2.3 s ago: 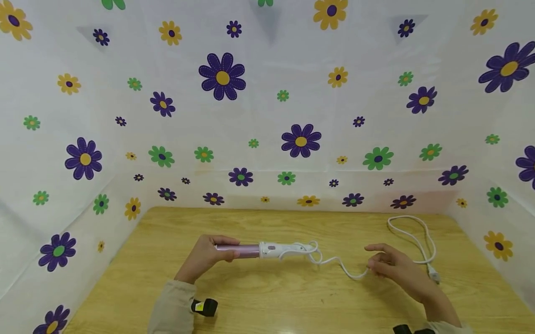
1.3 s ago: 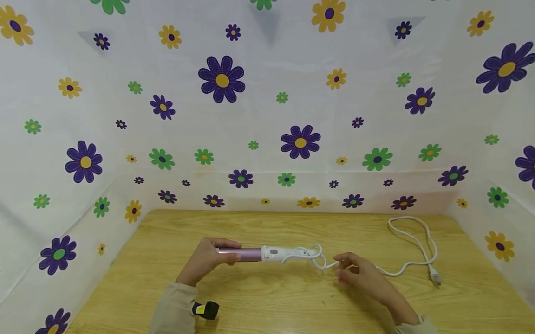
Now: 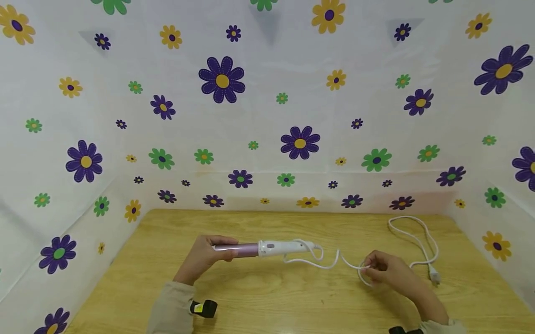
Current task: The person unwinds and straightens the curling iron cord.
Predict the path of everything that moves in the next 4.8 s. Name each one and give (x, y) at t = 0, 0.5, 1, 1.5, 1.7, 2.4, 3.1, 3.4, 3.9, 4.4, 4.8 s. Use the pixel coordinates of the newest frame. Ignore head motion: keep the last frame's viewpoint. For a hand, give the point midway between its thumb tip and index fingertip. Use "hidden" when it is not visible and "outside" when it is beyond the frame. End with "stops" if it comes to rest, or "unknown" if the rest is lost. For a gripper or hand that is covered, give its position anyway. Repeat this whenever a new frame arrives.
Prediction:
pink and white curling iron with cord: (262, 249) (263, 250) (264, 251) (262, 250) (263, 250) (261, 246) (263, 250) (263, 256) (256, 250) (246, 245) (248, 247)
left hand: (241, 245) (241, 246) (242, 247) (241, 246) (242, 246) (240, 244) (241, 245) (241, 249) (234, 246) (225, 242) (226, 244)
right hand: (361, 264) (356, 256) (333, 246) (315, 246) (320, 245) (334, 241) (341, 236) (351, 231) (381, 230) (392, 238) (374, 243)

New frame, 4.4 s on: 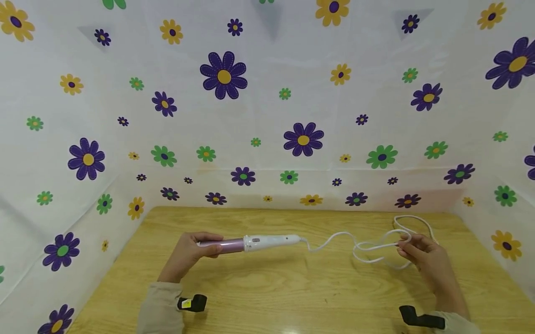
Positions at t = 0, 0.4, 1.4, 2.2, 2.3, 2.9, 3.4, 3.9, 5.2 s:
pink and white curling iron with cord: (248, 243) (251, 246) (259, 249) (269, 256) (269, 256) (260, 249) (257, 247) (254, 244) (250, 256)
left hand: (227, 241) (229, 243) (238, 244) (247, 250) (247, 250) (239, 245) (235, 242) (233, 242) (234, 256)
right hand: (398, 237) (379, 242) (329, 241) (305, 253) (304, 254) (324, 242) (342, 239) (341, 244) (335, 250)

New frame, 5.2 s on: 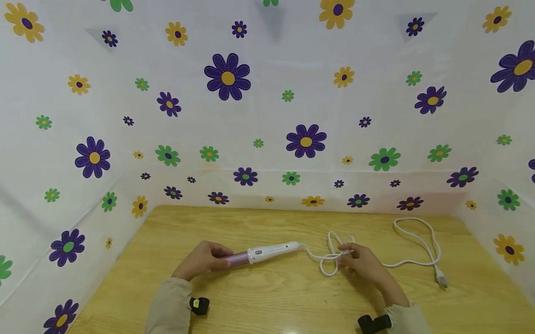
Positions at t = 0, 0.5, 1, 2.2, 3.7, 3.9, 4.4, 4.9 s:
pink and white curling iron with cord: (252, 256) (251, 259) (255, 265) (256, 273) (211, 264) stops
left hand: (236, 255) (238, 255) (263, 258) (264, 269) (217, 261) (219, 262) (214, 263) unknown
right hand: (337, 251) (340, 250) (366, 246) (382, 266) (403, 252) (389, 255) (385, 256) unknown

